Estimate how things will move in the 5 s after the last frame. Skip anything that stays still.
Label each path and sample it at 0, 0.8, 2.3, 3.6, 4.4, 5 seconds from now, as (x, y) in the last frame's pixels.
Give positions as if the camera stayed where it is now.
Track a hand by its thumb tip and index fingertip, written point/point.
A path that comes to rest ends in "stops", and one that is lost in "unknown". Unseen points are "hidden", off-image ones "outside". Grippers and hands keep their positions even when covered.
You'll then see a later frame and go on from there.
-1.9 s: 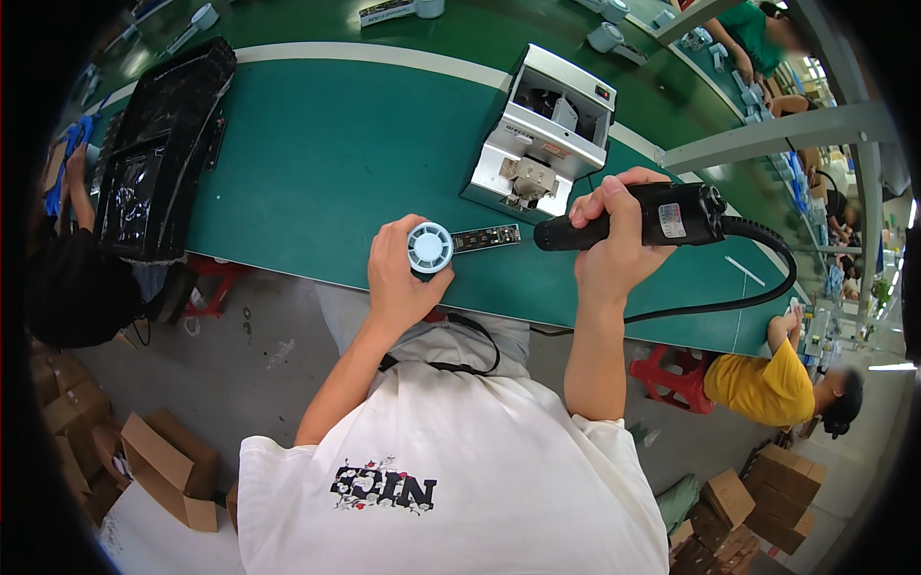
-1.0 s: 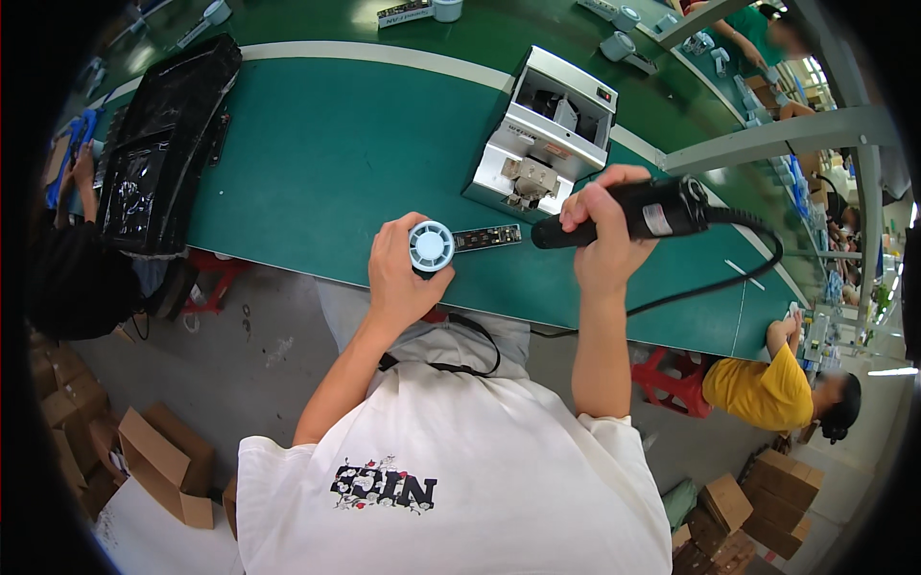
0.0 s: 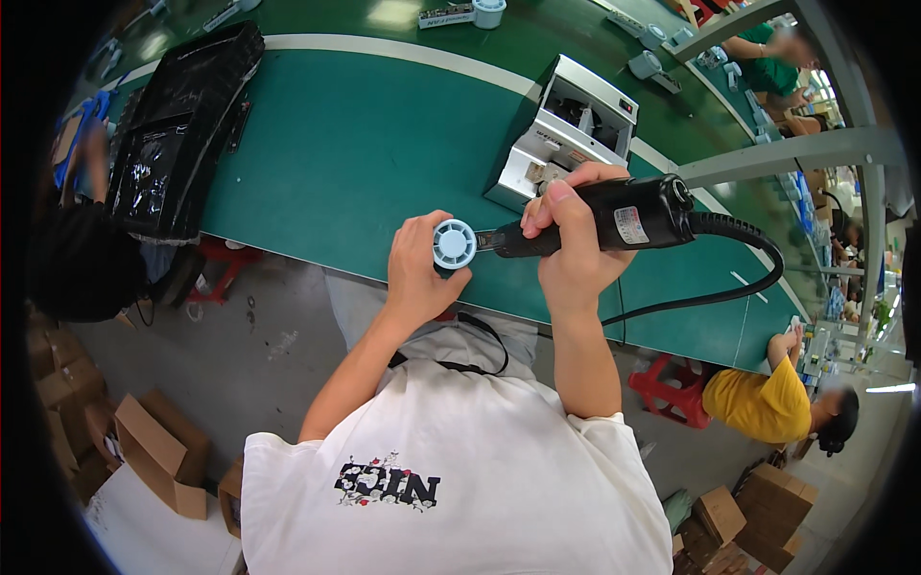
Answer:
black corded electric screwdriver: (597, 220) (595, 210) (637, 340) stops
light blue handheld fan with open handle: (469, 243) (468, 244) (457, 180) outside (567, 10) (567, 10)
light blue handheld fan with open handle: (471, 14) (471, 14) (471, 14) (471, 14) (555, 58) (525, 241)
left hand: (458, 264)/(450, 221) (457, 261)/(449, 221) (425, 202)/(406, 156) (506, 11)/outside (459, 88)/(447, 46) (457, 241)/(426, 166)
right hand: (559, 184)/(575, 176) (535, 177)/(558, 173) (628, 314)/(629, 315) (625, 313)/(627, 313) (634, 310)/(633, 310) unknown

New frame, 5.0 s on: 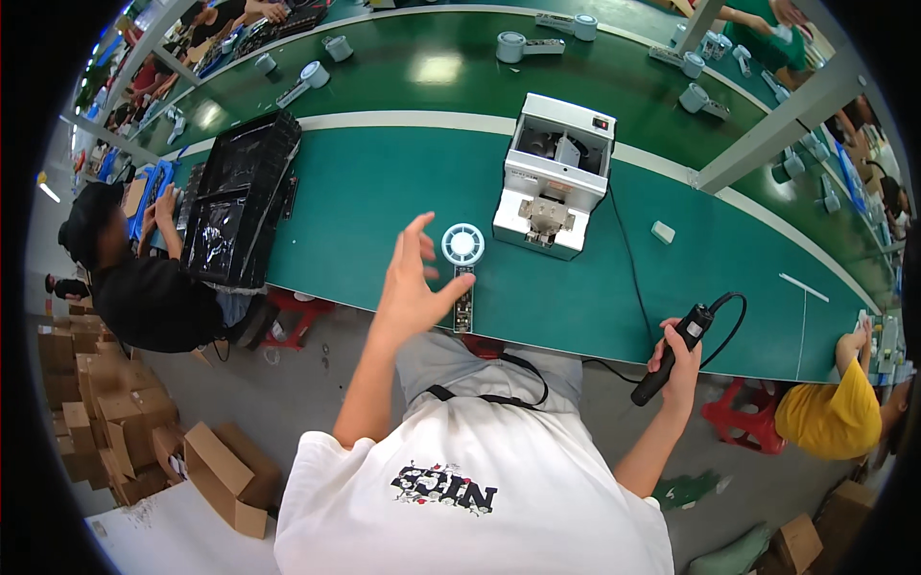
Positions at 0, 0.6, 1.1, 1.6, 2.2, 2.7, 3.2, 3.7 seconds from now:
black corded electric screwdriver: (670, 355) (672, 354) (674, 353) (674, 353) (604, 304) (535, 274) (604, 252) (600, 157)
light blue handheld fan with open handle: (463, 266) (465, 269) (449, 276) (473, 282) stops
left hand: (470, 280)/(433, 218) (467, 279)/(458, 225) (457, 283)/(452, 231) (479, 275)/(445, 252) (483, 286)/(465, 258) (484, 289)/(452, 249) (484, 288)/(451, 254) (485, 289)/(450, 257)

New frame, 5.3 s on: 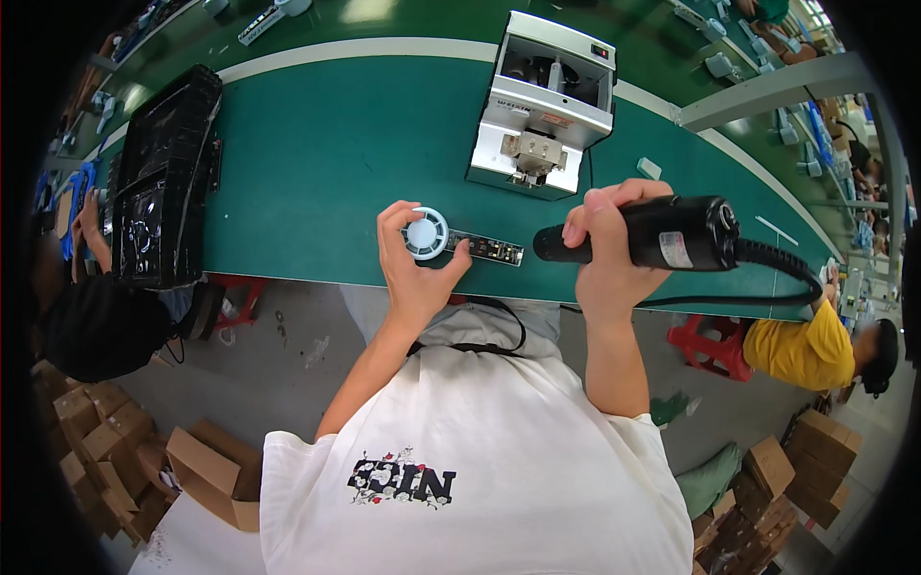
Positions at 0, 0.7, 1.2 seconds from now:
black corded electric screwdriver: (640, 236) (655, 203) (635, 110)
light blue handheld fan with open handle: (450, 241) (451, 242) (435, 225)
left hand: (459, 243)/(420, 215) (460, 242)/(423, 208) (444, 224)/(399, 205)
right hand: (589, 194)/(619, 195) (608, 160)/(629, 151) (574, 68)/(599, 73)

